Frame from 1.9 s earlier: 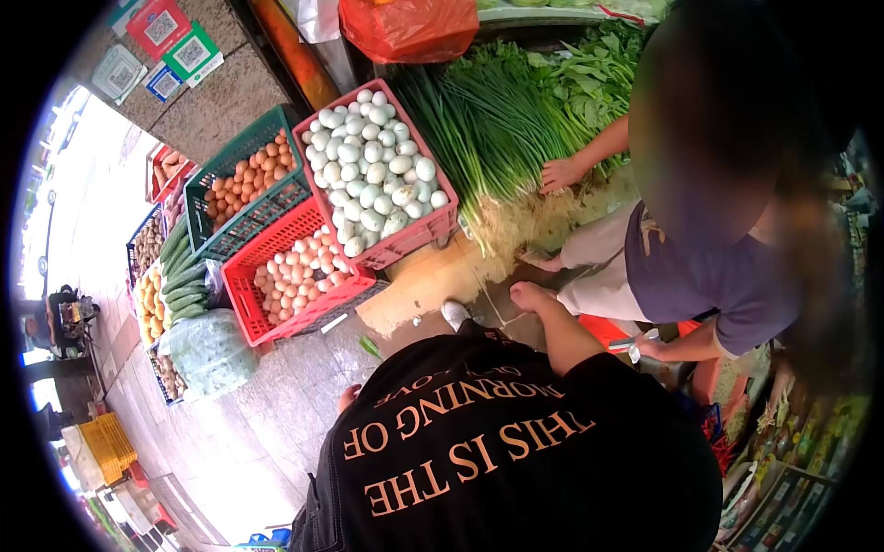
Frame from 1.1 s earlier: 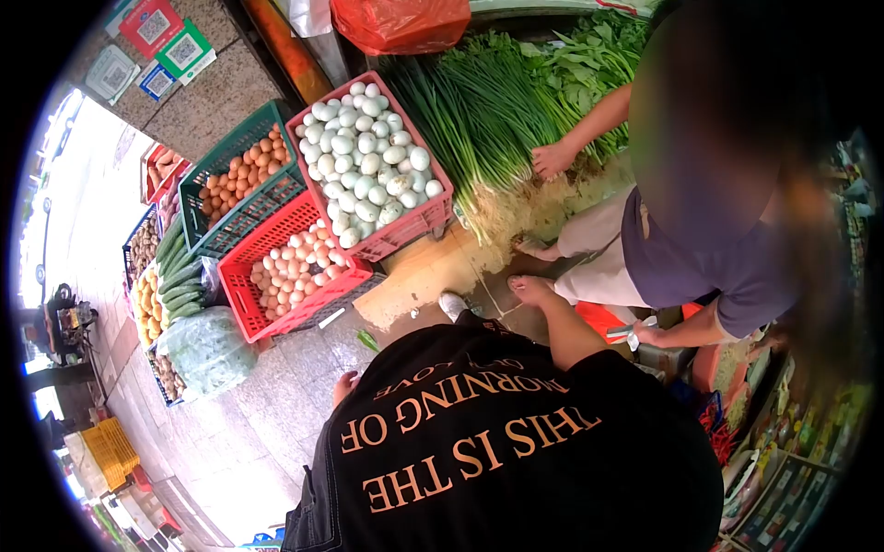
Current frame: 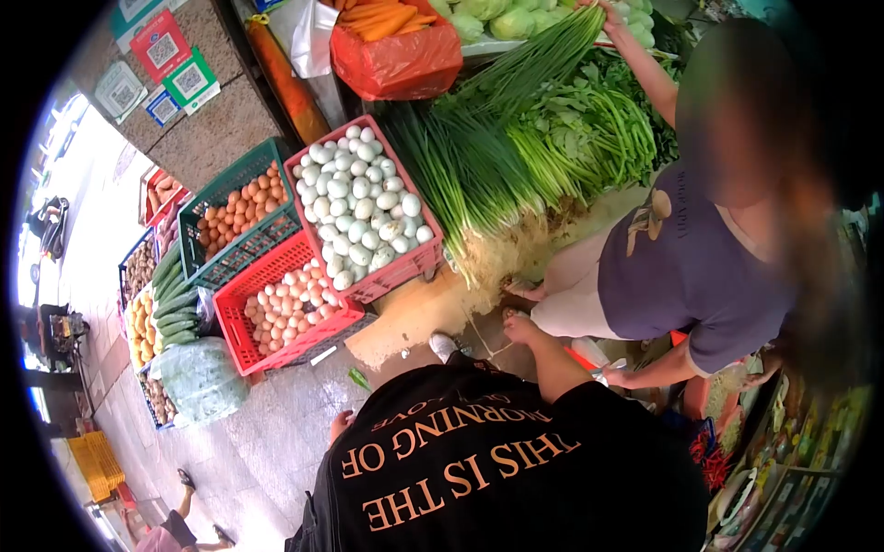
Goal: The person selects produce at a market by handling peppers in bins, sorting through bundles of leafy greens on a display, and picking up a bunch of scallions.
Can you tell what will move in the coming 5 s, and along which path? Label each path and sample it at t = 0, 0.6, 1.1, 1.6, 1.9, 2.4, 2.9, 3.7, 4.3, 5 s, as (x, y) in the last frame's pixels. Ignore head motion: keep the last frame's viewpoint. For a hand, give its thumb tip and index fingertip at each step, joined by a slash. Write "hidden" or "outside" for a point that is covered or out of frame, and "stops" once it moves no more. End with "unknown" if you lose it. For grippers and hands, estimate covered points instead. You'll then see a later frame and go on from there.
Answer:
left hand: (355, 415)/(351, 410) (353, 409)/(348, 402) (351, 409)/(349, 401) (359, 424)/(357, 417) (353, 407)/(350, 401) (416, 351)/(411, 344) (391, 180)/(390, 182) (316, 47)/(306, 47) (315, 48)/(309, 47) (311, 53)/(307, 54)
right hand: (503, 329)/(503, 328) (502, 333)/(502, 328) (507, 332)/(507, 327) (507, 355)/(509, 347) (536, 369)/(538, 364) (565, 331)/(564, 325) (573, 316)/(573, 312) (561, 311)/(562, 314) (558, 332)/(562, 329) (566, 337)/(567, 334)

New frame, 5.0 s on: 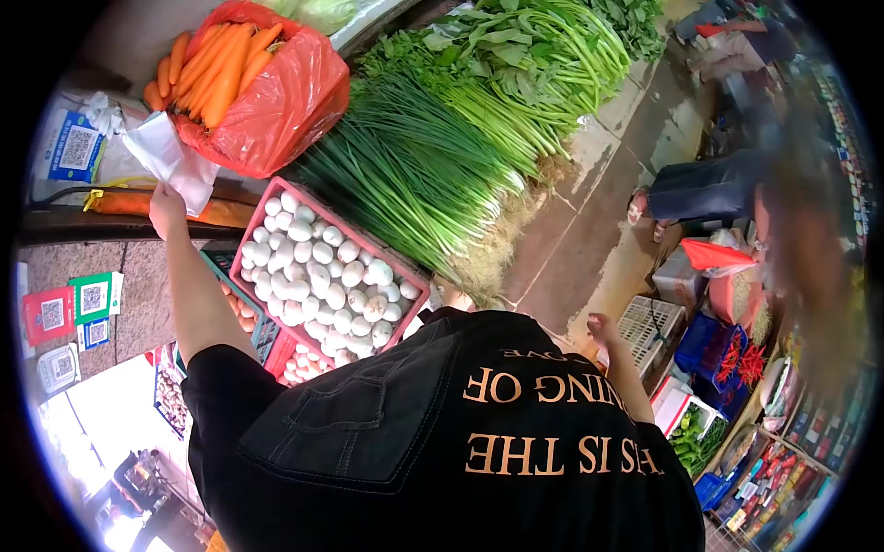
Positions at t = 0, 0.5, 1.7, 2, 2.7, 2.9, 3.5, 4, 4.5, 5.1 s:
bunch of green scallions: hidden hidden hidden (449, 186) (448, 199) (447, 206) (442, 232) (449, 243) (422, 321) (441, 348)
left hand: (167, 183)/(165, 182) (240, 225)/(223, 209) (376, 414)/(359, 404) (349, 398)/(331, 392) (453, 228)/(456, 232) (466, 221)/(459, 224) (480, 272)/(462, 252) (472, 284)/(462, 267) (448, 367)/(428, 339) (474, 392)/(451, 369)
right hand: (587, 323)/(588, 315) (582, 321)/(583, 311) (488, 221)/(492, 207) (480, 217)/(487, 205) (471, 214)/(473, 205) (475, 238)/(473, 235) (467, 251)/(461, 232) (474, 267)/(463, 257) (444, 346)/(436, 334) (471, 367)/(461, 354)

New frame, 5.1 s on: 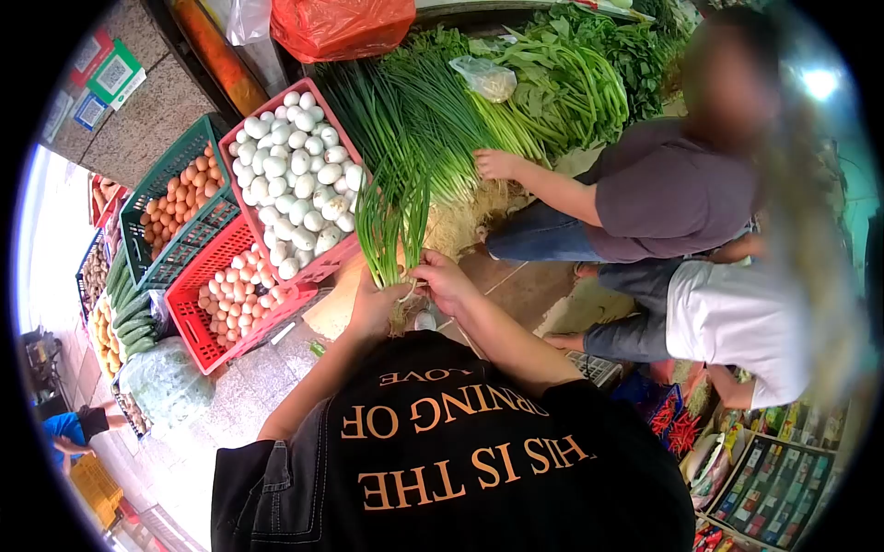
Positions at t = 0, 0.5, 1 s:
bunch of green scallions: (391, 232) (427, 263) (408, 289)
left hand: (408, 285)/(393, 254) (444, 312)/(439, 298) (435, 325)/(423, 308)
right hand: (410, 272)/(405, 258) (446, 299)/(440, 282) (439, 306)/(433, 293)

